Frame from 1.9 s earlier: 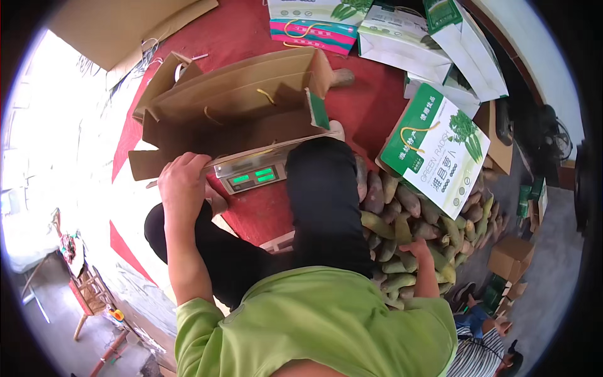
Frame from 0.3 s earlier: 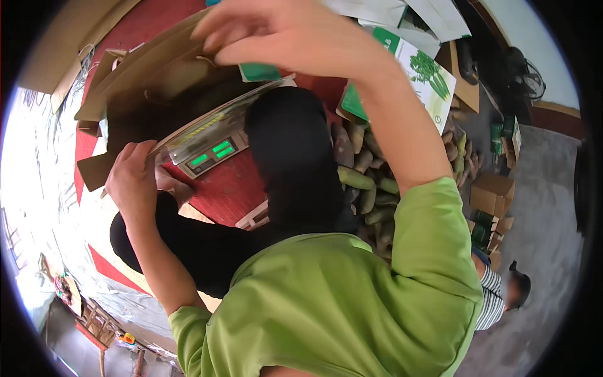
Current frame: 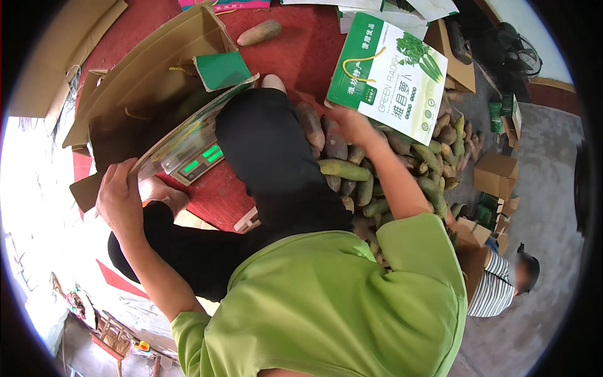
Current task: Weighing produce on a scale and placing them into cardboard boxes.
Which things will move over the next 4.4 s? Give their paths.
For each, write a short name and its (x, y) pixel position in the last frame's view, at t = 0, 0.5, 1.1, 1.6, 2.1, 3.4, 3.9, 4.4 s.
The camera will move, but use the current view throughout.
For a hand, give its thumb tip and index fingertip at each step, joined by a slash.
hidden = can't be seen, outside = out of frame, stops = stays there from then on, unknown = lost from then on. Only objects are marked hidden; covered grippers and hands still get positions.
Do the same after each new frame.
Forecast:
green and white cardboard gift box: (160, 99) (151, 107) (142, 117) (137, 126) (139, 116) (149, 109) (139, 131) (134, 135)
long green radish: (344, 170) (356, 172) (350, 130) (149, 22) (140, 136) (173, 105) hidden hidden
green radish: hidden hidden hidden hidden hidden hidden (376, 151) (146, 25)
left hand: (131, 171)/(131, 162) (136, 174)/(135, 165) (140, 174)/(140, 169) (144, 171)/(145, 164) (140, 167)/(141, 160) (136, 166)/(137, 159) (150, 168)/(150, 164) (149, 165)/(148, 163)
right hand: (332, 129)/(327, 117) (328, 168)/(323, 161) (359, 134)/(363, 111) (232, 7)/outside (150, 116)/(146, 99) (364, 187)/(375, 182) (387, 161)/(380, 149) (179, 69)/(158, 14)

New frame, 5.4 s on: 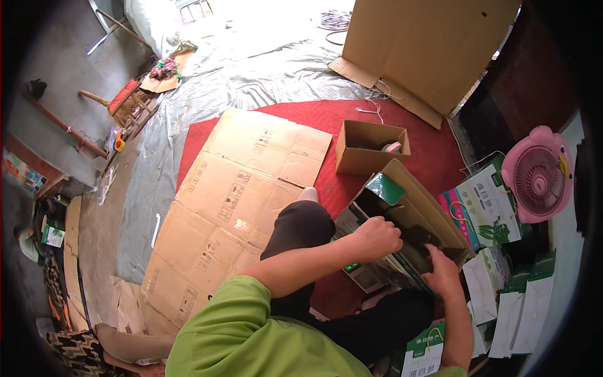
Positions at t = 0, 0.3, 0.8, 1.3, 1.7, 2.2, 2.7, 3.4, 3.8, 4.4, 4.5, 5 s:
brownish radish: hidden hidden hidden hidden hidden hidden hidden (458, 339) (467, 266) (388, 219) hidden hidden
left hand: (385, 248)/(386, 247) (385, 249)/(386, 247) (387, 249)/(388, 248) (383, 246)/(384, 246) (381, 245)/(383, 244) (383, 246)/(384, 246) (381, 245)/(382, 245) (396, 235)/(386, 225) (394, 242)/(392, 205) (395, 243)/(396, 197) (393, 242)/(395, 196) (390, 223)/(400, 191)
right hand: (424, 280)/(429, 248) (449, 268)/(456, 252) (404, 337)/(409, 332) (378, 333)/(383, 327) (365, 332)/(371, 326) (354, 336)/(358, 330) (346, 360)/(351, 355) (451, 357)/(473, 351) (471, 290)/(495, 266) (395, 227)/(393, 216) (403, 226)/(404, 209) (437, 321)/(441, 317)

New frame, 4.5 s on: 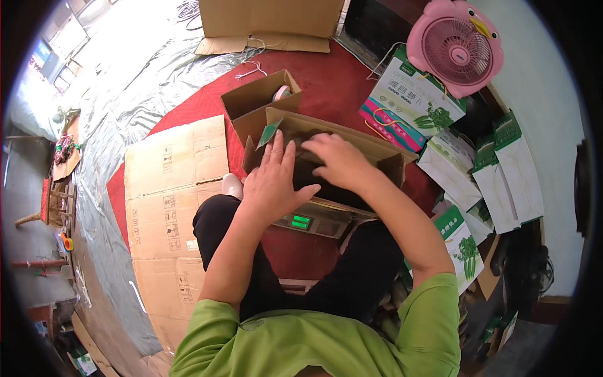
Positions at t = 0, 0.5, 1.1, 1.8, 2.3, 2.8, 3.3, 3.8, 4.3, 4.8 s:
thick green radish: hidden hidden (404, 330) (404, 330) (401, 298) (469, 250) (359, 164) (350, 183) stops
left hand: (312, 188)/(288, 142) (299, 171)/(290, 134) (273, 144)/(269, 124) (287, 178)/(280, 134) (294, 192)/(285, 138) (295, 190)/(284, 136) (298, 190)/(284, 136) (298, 184)/(286, 136) (297, 166)/(294, 134) (273, 152)/(278, 133)
right hand: (318, 165)/(308, 148) (418, 233)/(420, 228) (359, 307)/(361, 304) (376, 326)/(378, 320) (395, 319)/(404, 308) (481, 274)/(501, 262) (381, 175)/(395, 148) (423, 203)/(425, 192) (384, 276)/(383, 273) (354, 289)/(353, 286)

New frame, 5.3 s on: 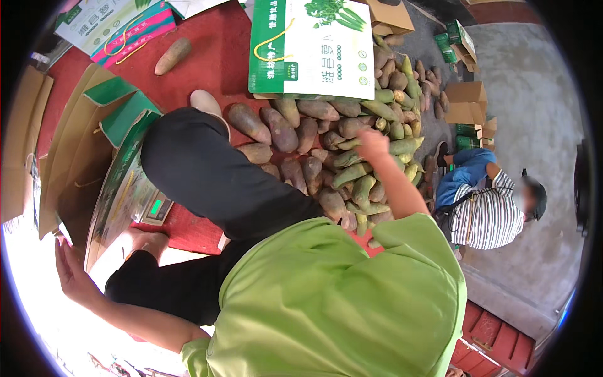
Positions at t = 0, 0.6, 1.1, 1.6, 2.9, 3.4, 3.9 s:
green radish: (404, 146) (403, 149) (357, 67) (41, 235) hidden hidden hidden
left hand: (65, 248)/(57, 239) (91, 232)/(74, 215) (93, 238)/(54, 230) (95, 234)/(49, 235) (58, 234)/(44, 229) (79, 224)/(69, 205) (75, 224)/(56, 216)
right hand: (360, 149)/(358, 137) (397, 172)/(399, 150) (374, 68)/(384, 43) (43, 214)/(25, 177) (360, 119)/(361, 112) (355, 181)/(343, 169) (357, 181)/(344, 171)

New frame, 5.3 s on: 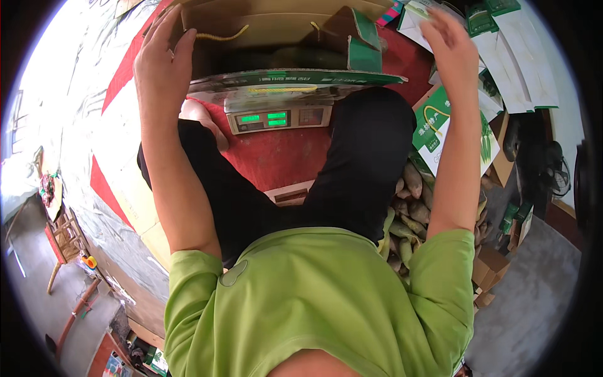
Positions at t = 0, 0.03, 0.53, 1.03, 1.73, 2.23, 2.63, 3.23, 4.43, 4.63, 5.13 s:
green and white cardboard gift box: (283, 52) (283, 52) (283, 52) (283, 52) (271, 44) (182, 47) (103, 180) (191, 299) hidden hidden hidden
green and white cardboard gift box: (448, 132) (448, 132) (448, 132) (448, 132) (448, 132) (448, 132) (448, 132) (448, 132) (448, 132) (448, 132) (461, 139)
left hand: (190, 30)/(181, 5) (191, 29)/(182, 4) (198, 29)/(193, 7) (231, 56)/(225, 35) (249, 77)/(251, 76) (129, 111)/(130, 110) (100, 234)/(100, 232) (192, 324)/(192, 324) (187, 255)/(186, 251) (210, 253)/(213, 252) (201, 248)/(211, 244)
right hand: (414, 24)/(416, 14) (425, 40)/(428, 30) (414, 125)/(415, 121) (413, 109)/(415, 102) outside outside (84, 121)/(82, 109) (183, 281)/(183, 276) (329, 17)/(324, 17) (414, 80)/(414, 79) (397, 119)/(406, 118)

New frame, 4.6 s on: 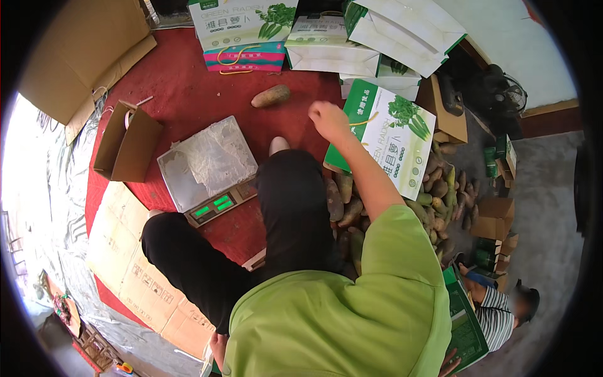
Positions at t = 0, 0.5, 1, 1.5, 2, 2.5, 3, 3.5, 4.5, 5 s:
green and white cardboard gift box: (384, 137) (383, 136) (395, 135) (416, 144) (258, 87) (141, 155) (206, 156) (216, 146) (168, 168) (166, 172)
curved green radish: hidden hidden hidden hidden hidden hidden hidden (394, 233) (356, 152) (162, 134)
left hand: (217, 332)/(220, 330) (208, 330)/(216, 325) (131, 295)/(127, 286) (140, 178)/(140, 163) (161, 173)/(148, 143) (152, 196)/(154, 186) (165, 200)/(166, 190) (162, 204)/(162, 198) (170, 202)/(171, 197) (172, 202)/(174, 197)
right hand: (307, 117)/(308, 115) (318, 154)/(327, 148) (405, 143)/(410, 131) (470, 141)/(470, 138) (351, 36)/(341, 26) (195, 68)/(193, 64) (329, 123)/(329, 114) (355, 227)/(361, 221) (366, 156)/(379, 142) (185, 122)/(180, 89)

